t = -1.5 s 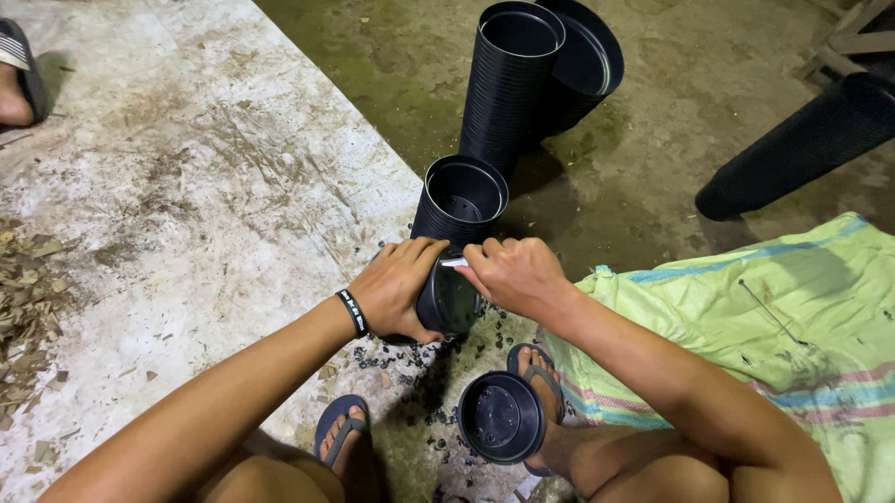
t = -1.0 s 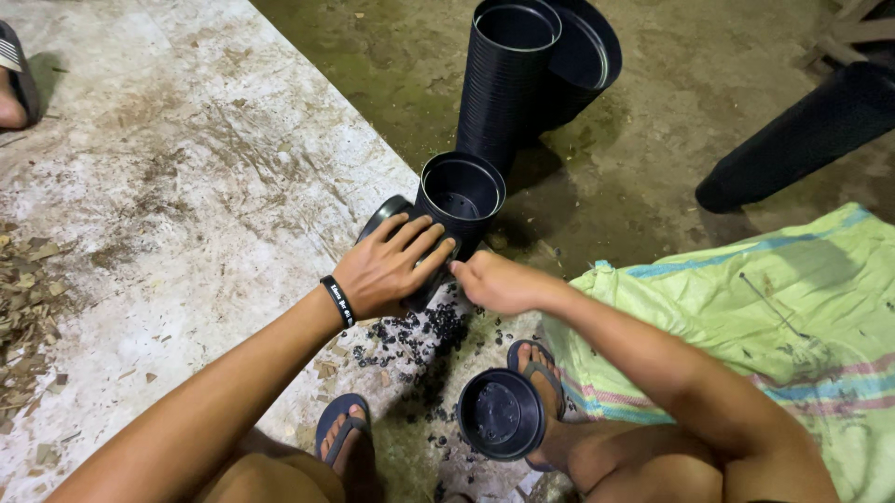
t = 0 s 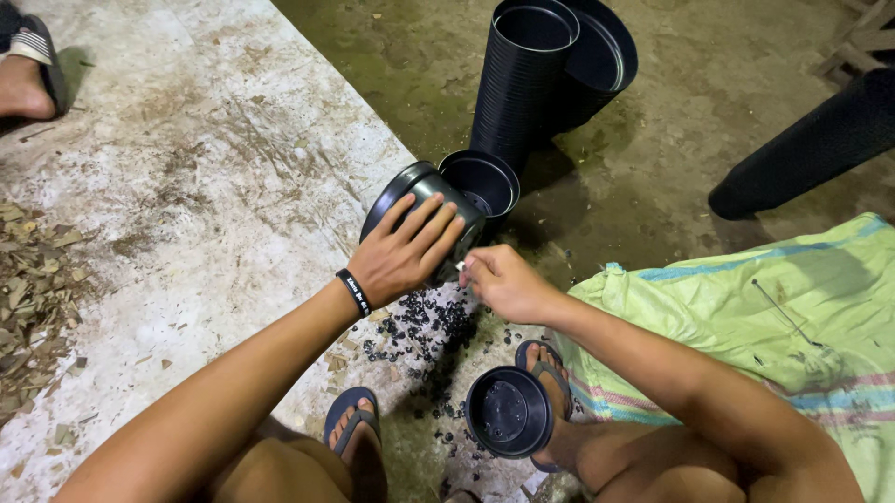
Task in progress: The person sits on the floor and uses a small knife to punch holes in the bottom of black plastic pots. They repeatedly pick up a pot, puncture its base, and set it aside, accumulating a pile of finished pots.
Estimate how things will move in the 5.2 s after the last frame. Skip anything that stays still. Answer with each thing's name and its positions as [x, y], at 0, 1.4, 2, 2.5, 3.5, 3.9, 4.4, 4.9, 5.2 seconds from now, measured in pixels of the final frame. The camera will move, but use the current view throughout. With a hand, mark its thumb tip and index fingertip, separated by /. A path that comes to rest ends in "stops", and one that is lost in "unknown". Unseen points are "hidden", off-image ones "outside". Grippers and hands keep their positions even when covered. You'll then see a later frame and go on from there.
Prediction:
small knife: [464, 267] [498, 243] [486, 252] [482, 254] [488, 244] [499, 243] [494, 237] [508, 239] [505, 242]
black plastic pot: [424, 221] [430, 264] [439, 273] [425, 256] [422, 228] [426, 222] [431, 228] [433, 237] [435, 245]
left hand: [435, 253]/[458, 217] [431, 313]/[429, 209] [434, 320]/[437, 219] [424, 304]/[457, 224] [428, 265]/[456, 218] [433, 270]/[458, 216] [434, 264]/[459, 226] [436, 288]/[419, 189] [439, 298]/[424, 196]
right hand: [465, 258]/[465, 279] [505, 250]/[515, 240] [491, 262]/[501, 246] [483, 259]/[504, 265] [495, 241]/[493, 256] [484, 250]/[490, 252] [499, 237]/[501, 265] [516, 236]/[511, 261] [505, 253]/[508, 245]

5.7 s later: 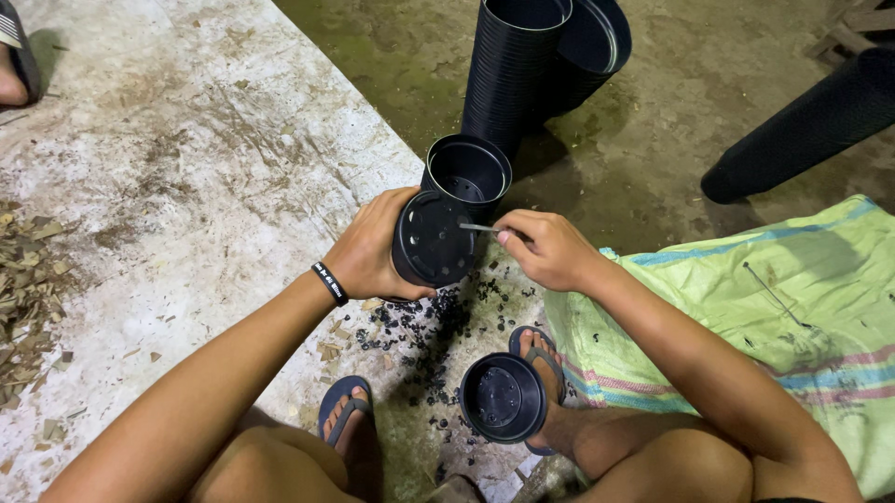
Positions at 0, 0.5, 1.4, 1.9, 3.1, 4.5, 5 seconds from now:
small knife: [492, 229] [471, 267] [462, 264] [467, 257] [474, 251] [469, 233] [466, 244]
black plastic pot: [429, 240] [430, 245] [418, 221] [411, 206] [414, 193] [405, 198] [406, 195]
left hand: [432, 293]/[419, 188] [430, 296]/[421, 192] [428, 268]/[449, 197] [427, 264]/[423, 172] [435, 240]/[427, 178] [426, 250]/[383, 152] [432, 251]/[424, 170]
right hand: [499, 237]/[499, 231] [484, 276]/[486, 263] [466, 270]/[486, 269] [474, 255]/[476, 273] [478, 241]/[476, 270] [486, 251]/[482, 233] [477, 258]/[481, 252]

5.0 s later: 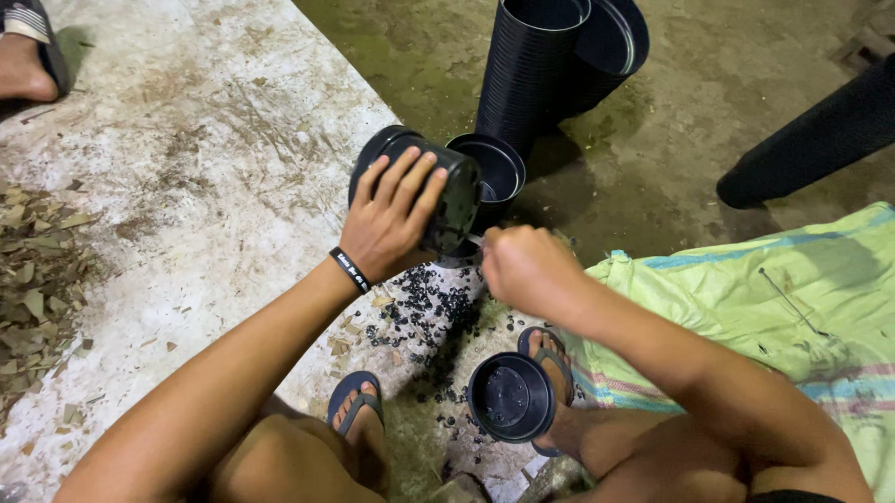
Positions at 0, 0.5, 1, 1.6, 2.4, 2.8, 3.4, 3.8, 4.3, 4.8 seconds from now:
small knife: [477, 240] [529, 208] [481, 226] [487, 235] [546, 193] [563, 145] [547, 192] [531, 266] [522, 271] [522, 278]
black plastic pot: [418, 190] [418, 195] [411, 181] [424, 177] [435, 202] [489, 159] stops
left hand: [442, 247]/[437, 165] [436, 247]/[386, 144] [442, 234]/[426, 146] [434, 208]/[455, 172] [399, 176]/[404, 181] [426, 197]/[431, 213] [510, 459]/[514, 432] [517, 441]/[510, 427] [525, 432]/[514, 434] [521, 434]/[515, 435]
right hand: [488, 254]/[492, 248] [520, 224]/[519, 215] [503, 254]/[492, 217] [492, 234]/[495, 239] [525, 215]/[537, 213] [536, 169]/[555, 171] [533, 214]/[536, 216] [537, 283]/[542, 273] [532, 284]/[536, 273] [534, 292]/[535, 281]

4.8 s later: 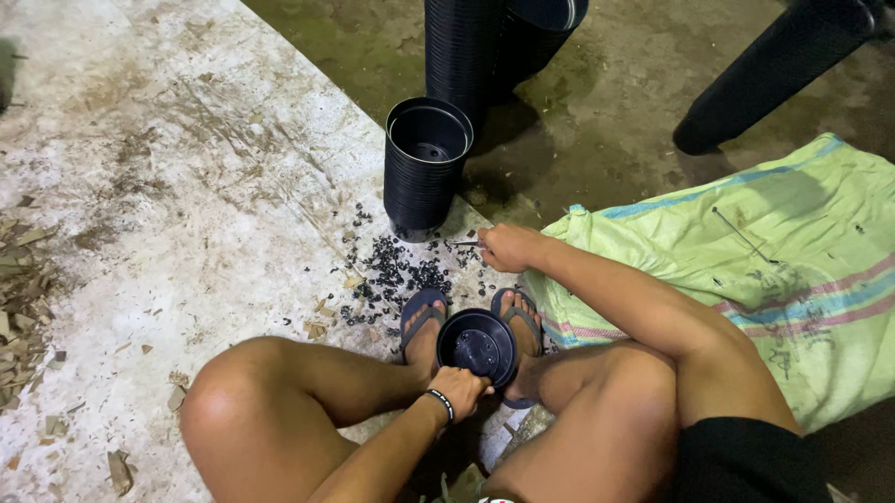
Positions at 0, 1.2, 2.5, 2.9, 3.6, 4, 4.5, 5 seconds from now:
small knife: [474, 243] [458, 171] [452, 167] [417, 204] [405, 214] [410, 210] [415, 203] [414, 227]
black plastic pot: [477, 349] [413, 244] [368, 196] [366, 214] [366, 222] [329, 173] [322, 161] [313, 137]
left hand: [487, 391]/[482, 393] [361, 205]/[369, 223] [397, 261]/[381, 161] [394, 278]/[391, 178] [398, 279]/[391, 182] [381, 232]/[402, 170] [382, 238]/[385, 152] [376, 194]/[386, 149]
right hand: [485, 255]/[487, 244] [441, 191]/[443, 192] [447, 180]/[456, 186] [420, 210]/[436, 203] [405, 221]/[432, 213] [406, 220]/[434, 248] [408, 207]/[416, 207] [405, 213]/[407, 236]

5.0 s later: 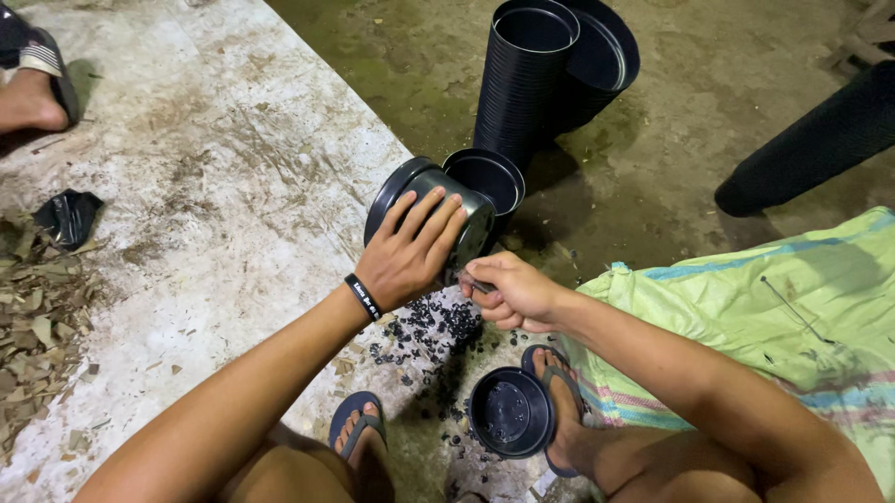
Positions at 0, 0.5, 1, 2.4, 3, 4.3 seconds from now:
small knife: [475, 282] [463, 273] [474, 270] [493, 267] [506, 259] [488, 261]
black plastic pot: [431, 217] [429, 224] [432, 218] [457, 288] [448, 282] [430, 262]
left hand: [444, 249]/[461, 206] [446, 252]/[464, 210] [448, 250]/[465, 207] [456, 336]/[457, 232] [445, 330]/[446, 231] [426, 323]/[466, 246]
right hand: [467, 267]/[468, 291] [467, 281]/[483, 282] [477, 257]/[469, 289] [498, 275]/[500, 272] [513, 265]/[522, 260] [488, 265]/[504, 283]

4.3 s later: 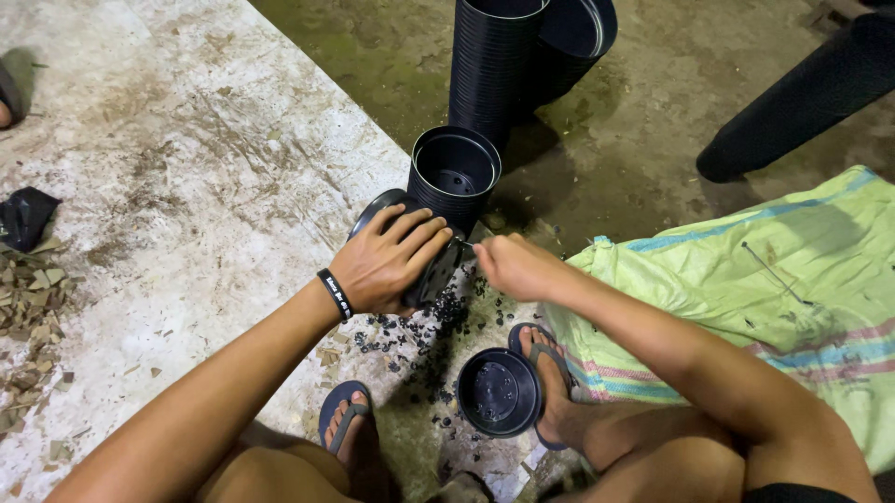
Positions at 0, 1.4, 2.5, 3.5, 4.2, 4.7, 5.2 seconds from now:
small knife: [471, 245] [479, 237] [482, 233] [473, 236] [478, 238] [485, 251] [461, 269]
black plastic pot: [410, 249] [406, 224] [415, 248] [420, 265] [414, 253] stops
left hand: [410, 311]/[446, 230] [407, 281]/[438, 216] [423, 300]/[411, 199] [426, 314]/[423, 215] [423, 307]/[435, 215] [424, 299]/[406, 199] [424, 299]/[407, 200]
right hand: [472, 248]/[490, 266] [472, 249]/[470, 240] [492, 232]/[487, 255] [501, 245]/[486, 226] [491, 248]/[491, 241] [491, 255]/[498, 246] [474, 278]/[481, 264]

